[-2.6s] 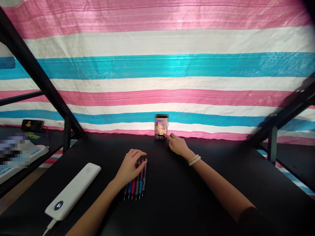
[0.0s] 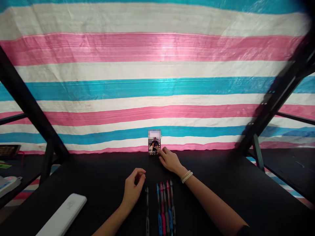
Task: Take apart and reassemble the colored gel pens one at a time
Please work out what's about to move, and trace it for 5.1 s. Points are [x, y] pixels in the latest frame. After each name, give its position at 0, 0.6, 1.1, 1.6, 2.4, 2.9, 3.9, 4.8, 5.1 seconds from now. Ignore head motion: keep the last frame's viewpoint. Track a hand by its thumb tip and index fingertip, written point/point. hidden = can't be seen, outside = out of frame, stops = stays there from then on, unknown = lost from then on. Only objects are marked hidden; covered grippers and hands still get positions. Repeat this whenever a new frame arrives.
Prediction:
gray gel pen: [147, 211] [147, 211] [146, 212] [154, 191] [158, 202] [158, 197] [157, 197] [160, 195] [160, 196]
left hand: [145, 173]/[145, 174] [144, 174]/[145, 176] [140, 197]/[149, 196] [143, 187]/[147, 192] [149, 200]/[152, 197] [145, 196]/[147, 194] [144, 196]/[145, 194] [137, 189]/[136, 194] [139, 190]/[138, 194]
right hand: [161, 157]/[156, 146] [161, 156]/[157, 147] [162, 155]/[159, 145] [171, 179]/[166, 176] [172, 200]/[173, 209] [175, 193]/[172, 203] [174, 193]/[175, 196] [190, 192]/[192, 193] [189, 193]/[191, 194]

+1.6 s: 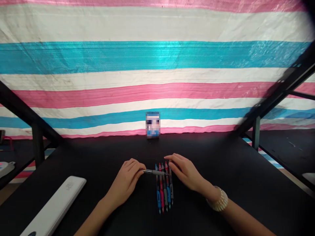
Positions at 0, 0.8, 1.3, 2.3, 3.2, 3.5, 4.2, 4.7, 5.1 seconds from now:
gray gel pen: [153, 172] [156, 182] [156, 177] [155, 178] [158, 176] [159, 177] [157, 182] [155, 180] [156, 183]
left hand: [141, 170]/[145, 174] [147, 182]/[151, 178] [143, 178]/[146, 176] [142, 179]/[143, 177] [135, 173]/[134, 177] [137, 174]/[136, 177] [143, 179]/[140, 182] stops
right hand: [169, 161]/[164, 159] [171, 181]/[171, 188] [175, 175]/[171, 183] [173, 176]/[173, 178] [189, 174]/[191, 175] [189, 175]/[190, 176] [177, 184]/[175, 184] [176, 183]/[172, 179] [173, 185]/[173, 191]

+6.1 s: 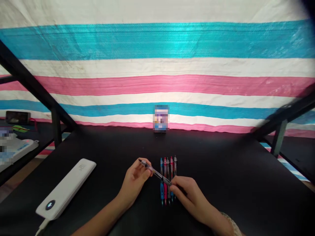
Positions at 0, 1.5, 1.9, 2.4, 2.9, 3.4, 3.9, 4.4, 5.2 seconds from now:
gray gel pen: [156, 172] [141, 177] [132, 175] [124, 179] [122, 181] [125, 175] stops
blue gel pen: [162, 181] [162, 181] [162, 181] [162, 181] [162, 181] [160, 187] [162, 176] [162, 177] [181, 153]
pink gel pen: [165, 180] [165, 180] [165, 180] [165, 180] [165, 180] [165, 180] [165, 180] [165, 180] [157, 180]
left hand: [151, 169]/[150, 167] [141, 163]/[136, 153] [131, 161]/[126, 153] [127, 164]/[127, 152] [128, 162]/[130, 151] [159, 178]/[163, 179] [157, 173]/[162, 172] [155, 175]/[159, 180] [155, 175]/[157, 166]
right hand: [170, 184]/[175, 196] [175, 183]/[170, 181] [175, 182]/[170, 182] [174, 185]/[170, 184] [174, 184]/[170, 183] [180, 174]/[175, 176] [173, 178]/[170, 182] [173, 179]/[171, 180] [194, 165]/[189, 168]

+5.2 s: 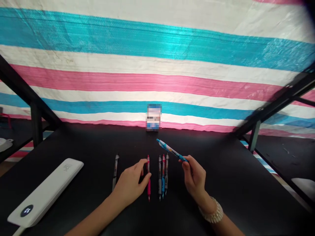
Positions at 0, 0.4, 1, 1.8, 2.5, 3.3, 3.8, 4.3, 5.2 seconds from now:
blue gel pen: [172, 151] [173, 151] [159, 160] [158, 173] [153, 175] [159, 186] [160, 182] [165, 188] [162, 186]
pink gel pen: [149, 178] [152, 179] [157, 179] stops
left hand: [146, 173]/[149, 164] [151, 180]/[155, 180] [142, 164]/[143, 155] [147, 174]/[153, 171] [143, 174]/[147, 177] [155, 183]/[151, 198] [155, 185]/[159, 181] [163, 191]/[161, 190] [159, 190]/[158, 191]
right hand: [184, 161]/[180, 164] [185, 162]/[180, 163] [175, 164]/[172, 170] [169, 169]/[170, 179] [167, 173]/[169, 186] [178, 177]/[178, 197] [175, 165]/[184, 183] [171, 171]/[177, 192] [171, 178]/[178, 191]

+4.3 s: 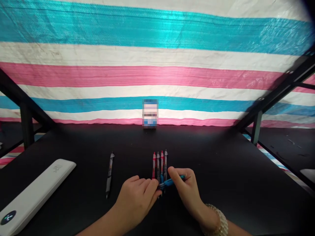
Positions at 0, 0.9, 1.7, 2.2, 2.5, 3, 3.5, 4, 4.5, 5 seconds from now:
blue gel pen: [162, 185] [159, 183] [151, 173] [148, 169] [146, 169] [146, 169] [145, 168] [147, 168] [149, 159] [149, 161]
left hand: [160, 188]/[158, 188] [155, 187]/[155, 189] [141, 174]/[146, 171] [133, 170]/[138, 168] [132, 170]/[137, 168] [132, 169]/[137, 166] [132, 168]/[135, 166] [131, 167]/[133, 166] [121, 161]/[123, 160] [123, 162]/[124, 161]
right hand: [167, 165]/[176, 189] [168, 173]/[177, 187] [166, 171]/[162, 179] [164, 167]/[162, 170] [163, 168]/[166, 172] [164, 165]/[165, 172] [164, 165]/[165, 167] [167, 164]/[168, 166] [181, 159]/[184, 160] [183, 159]/[186, 161]

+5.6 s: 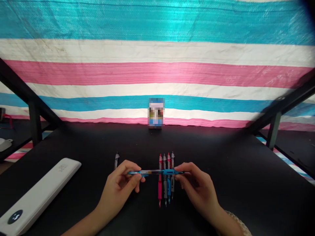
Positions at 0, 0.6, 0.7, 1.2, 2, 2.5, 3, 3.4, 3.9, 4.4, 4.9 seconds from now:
blue gel pen: [154, 172] [152, 171] [152, 171] [151, 173] [148, 174] [129, 176] [133, 181] [132, 178] [117, 168] [118, 176] [117, 176]
left hand: [139, 172]/[139, 172] [137, 169]/[137, 170] [137, 169]/[137, 170] [137, 169]/[137, 170] [141, 173]/[140, 171] [128, 158]/[124, 145] [131, 163]/[130, 152] [131, 162]/[129, 149] [116, 148]/[114, 138] [127, 162]/[125, 152] [124, 160]/[123, 152]
right hand: [176, 175]/[175, 174] [175, 175]/[172, 177] [174, 175]/[171, 172] [174, 176]/[172, 180] [168, 177]/[171, 193] [170, 180]/[164, 178] [168, 180]/[164, 178] [168, 179]/[164, 178] [169, 179]/[166, 176] [174, 155]/[171, 152] [167, 132]/[157, 123]

